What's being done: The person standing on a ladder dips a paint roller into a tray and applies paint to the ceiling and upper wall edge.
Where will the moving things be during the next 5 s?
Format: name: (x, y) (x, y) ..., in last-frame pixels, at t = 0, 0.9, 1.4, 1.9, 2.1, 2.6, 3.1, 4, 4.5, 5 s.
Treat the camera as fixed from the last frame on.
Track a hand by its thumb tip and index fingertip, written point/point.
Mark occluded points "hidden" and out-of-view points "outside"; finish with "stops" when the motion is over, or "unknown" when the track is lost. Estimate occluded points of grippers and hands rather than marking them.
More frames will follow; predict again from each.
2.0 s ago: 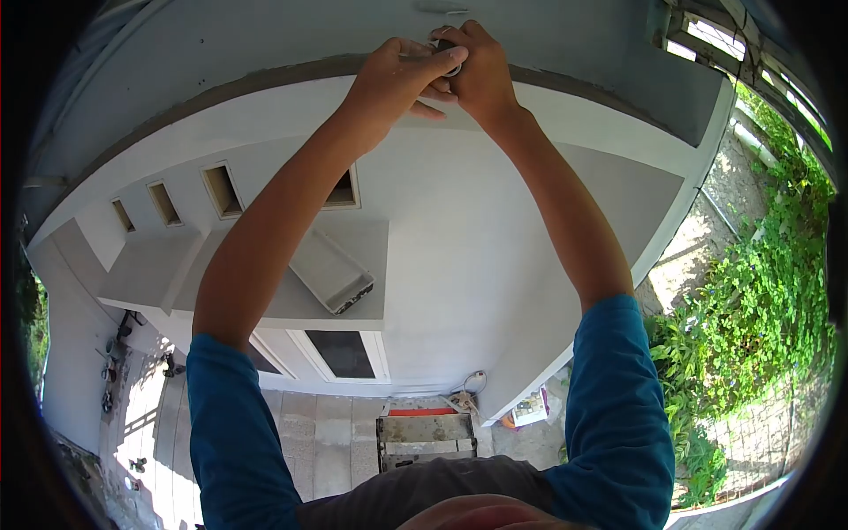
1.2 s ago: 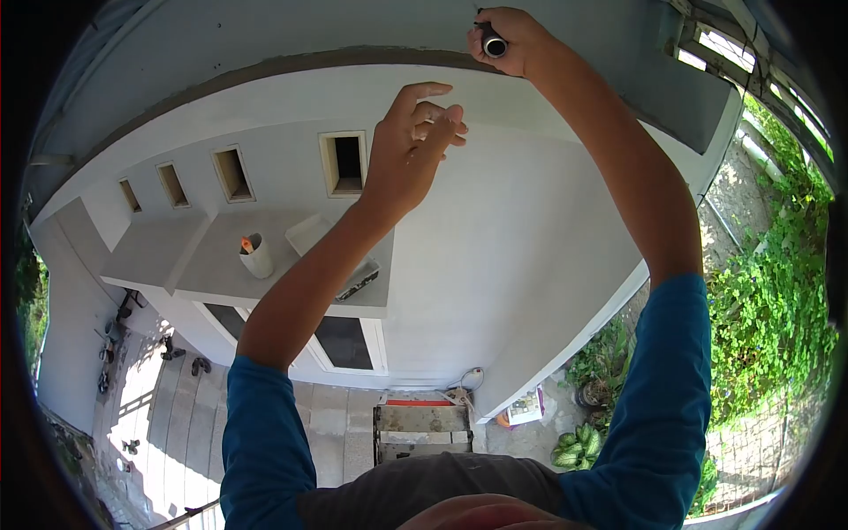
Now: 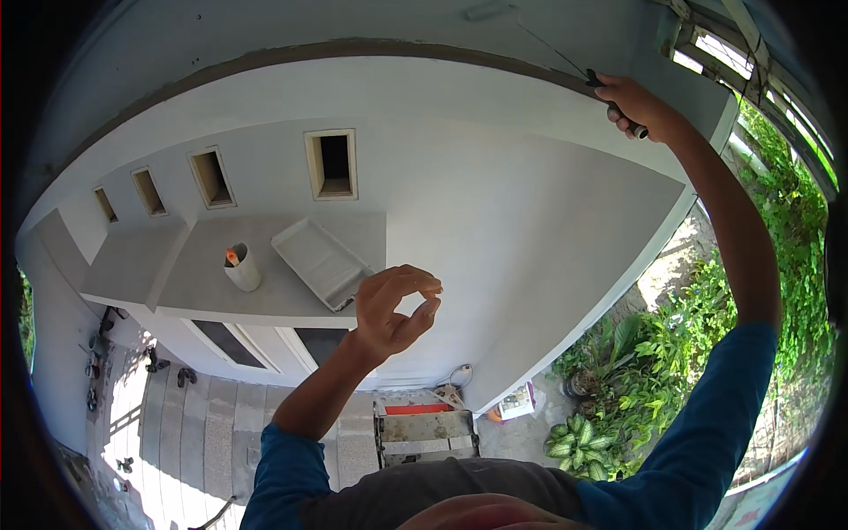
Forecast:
long paint roller with black handle: (570, 62) (583, 74) (583, 22) (580, 54) (585, 53) (579, 59) (559, 30) (519, 36) (509, 28) outside
left hand: (436, 298)/(435, 285) (479, 336)/(477, 322) (477, 345)/(476, 334) (487, 345)/(482, 331) (477, 345)/(474, 331) (494, 348)/(496, 337) (473, 345)/(474, 334) (461, 336)/(456, 323) (461, 340)/(456, 327) (451, 340)/(446, 329)
right hand: (598, 86)/(593, 80) (603, 85)/(596, 78) (585, 27)/(584, 30) (588, 67)/(583, 64) (590, 63)/(587, 64) (586, 63)/(581, 58) (547, 12)/(544, 13) (525, 47)/(526, 50) (512, 30)/(520, 37) outside/(503, 4)

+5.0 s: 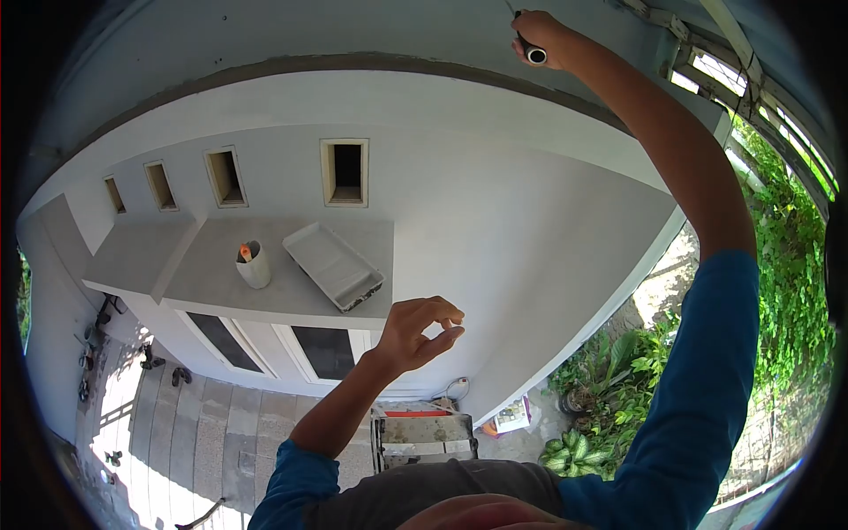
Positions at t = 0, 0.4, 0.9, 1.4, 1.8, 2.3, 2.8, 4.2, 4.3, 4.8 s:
long paint roller with black handle: (517, 19) (518, 58) (508, 16) (487, 32) (485, 37) (492, 17) (491, 26) (541, 78) (540, 77) (559, 93)
left hand: (461, 329)/(457, 318) (443, 324)/(438, 314) (442, 322)/(437, 314) (439, 315)/(434, 308) (421, 318)/(418, 311) (432, 319)/(427, 313) (444, 321)/(439, 311) (474, 335)/(474, 328) stops
right hand: (512, 23)/(514, 29) (528, 69)/(528, 69) outside/(496, 9) (486, 40)/(487, 42) (482, 44)/(484, 45) (481, 3)/(479, 8) (480, 6)/(482, 11) (553, 88)/(555, 91) (551, 86)/(554, 91) (574, 101)/(572, 99)

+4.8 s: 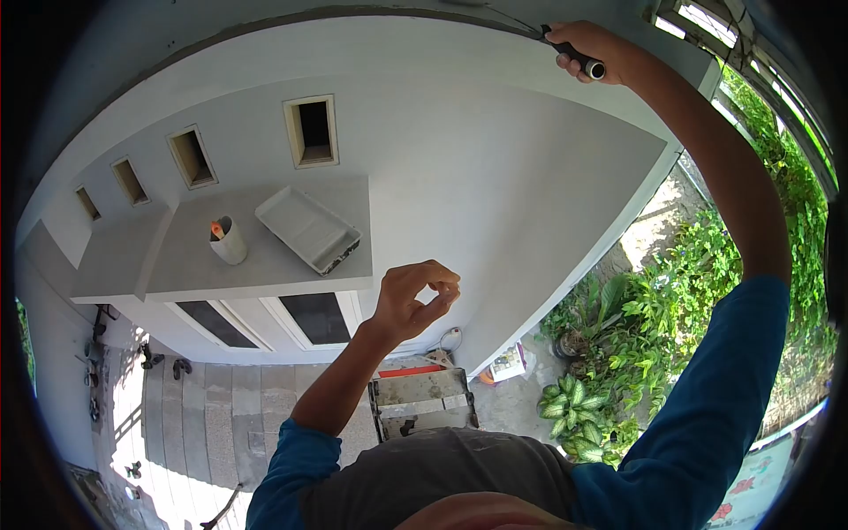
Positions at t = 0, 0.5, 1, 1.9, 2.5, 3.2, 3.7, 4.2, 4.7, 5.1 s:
long paint roller with black handle: (533, 28) (539, 29) (526, 12) (381, 113) (279, 315) (363, 286) (404, 266) (397, 271) (394, 276) (386, 260)
left hand: (453, 290)/(454, 281) (456, 293)/(456, 285) (445, 295)/(444, 285) (403, 298)/(392, 259) (371, 348)/(371, 337) (456, 357)/(447, 330) (414, 413)/(405, 387) (393, 392)/(386, 378) stops
right hand: (550, 35)/(547, 35) (555, 33)/(556, 35) (528, 15)/(532, 21) (470, 269)/(464, 195) (398, 385)/(382, 355) (442, 371)/(442, 368) (460, 361)/(454, 356) (460, 364)/(455, 360) (458, 361)/(455, 357) (445, 339)/(437, 332)

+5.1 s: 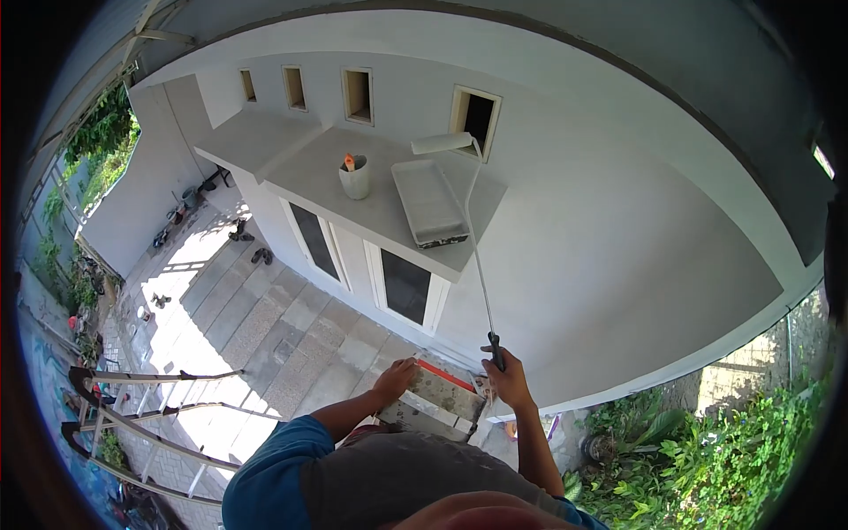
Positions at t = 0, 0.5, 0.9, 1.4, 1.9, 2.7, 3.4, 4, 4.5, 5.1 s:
long paint roller with black handle: (478, 265) (452, 216) (446, 237) (448, 239) (450, 242) (457, 269) (465, 291) (458, 269) (468, 282) (474, 289)
left hand: (413, 379)/(419, 367) (424, 367)/(420, 366) stops
right hand: (484, 362)/(483, 352) (476, 298)/(477, 287) (473, 309)/(481, 283) (473, 306)/(481, 280) (476, 315)/(486, 289) (483, 347)/(490, 326) (490, 380)/(498, 353) (478, 344)/(487, 318) (497, 357)/(503, 333) (505, 367)/(510, 337)

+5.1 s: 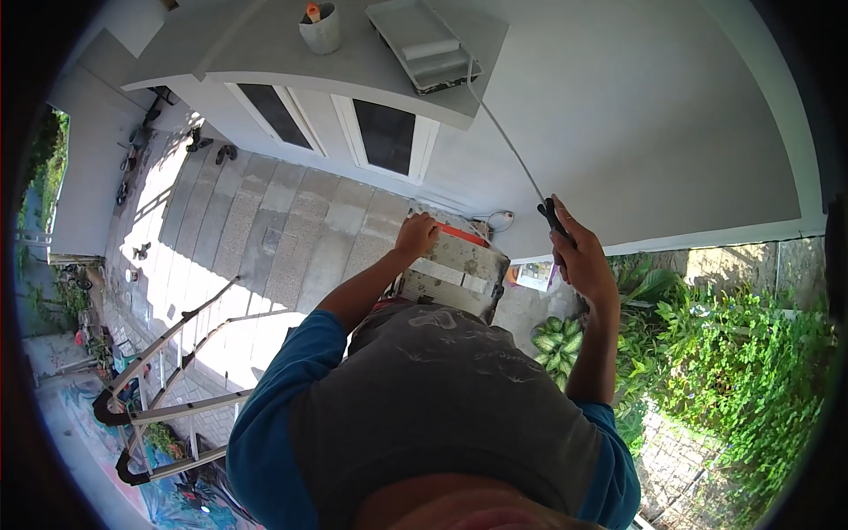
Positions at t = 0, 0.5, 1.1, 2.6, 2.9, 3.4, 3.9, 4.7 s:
long paint roller with black handle: (506, 139) (494, 126) (503, 138) (506, 152) (503, 137) (516, 113) (506, 135) (609, 32)
right hand: (554, 234)/(554, 198) (542, 213)/(541, 178) (554, 232)/(554, 196) (554, 244)/(536, 222) (551, 216)/(537, 189) (560, 217)/(557, 170) (548, 242)/(552, 217) (673, 266)/(671, 206)

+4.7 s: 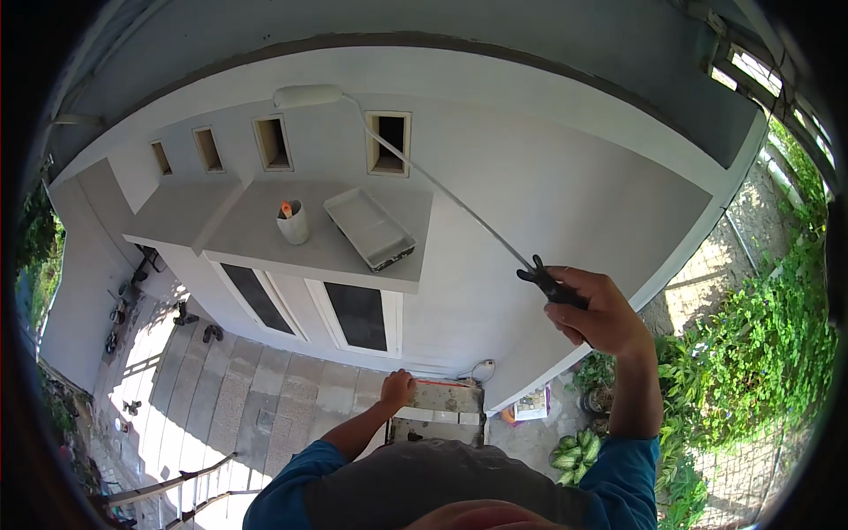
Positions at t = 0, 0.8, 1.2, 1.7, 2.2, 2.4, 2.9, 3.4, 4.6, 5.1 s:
long paint roller with black handle: (450, 196) (465, 27) outside (500, 13) (473, 8) outside (447, 21) outside outside (464, 7)
left hand: (415, 381)/(410, 382) (416, 380)/(411, 381) (418, 381)/(412, 383) (420, 382)/(413, 383) (445, 45)/(446, 33) outside (460, 11)/(469, 27) outside (456, 0)/(453, 5) (458, 15)/(455, 21)
right hand: (549, 311)/(535, 278) (461, 49)/(459, 46) outside/(462, 10) (518, 38)/(522, 39) (465, 18)/(469, 20) outside/(451, 3) (449, 5)/(439, 8) (553, 105)/(580, 68) (557, 294)/(559, 274) (556, 304)/(558, 287)

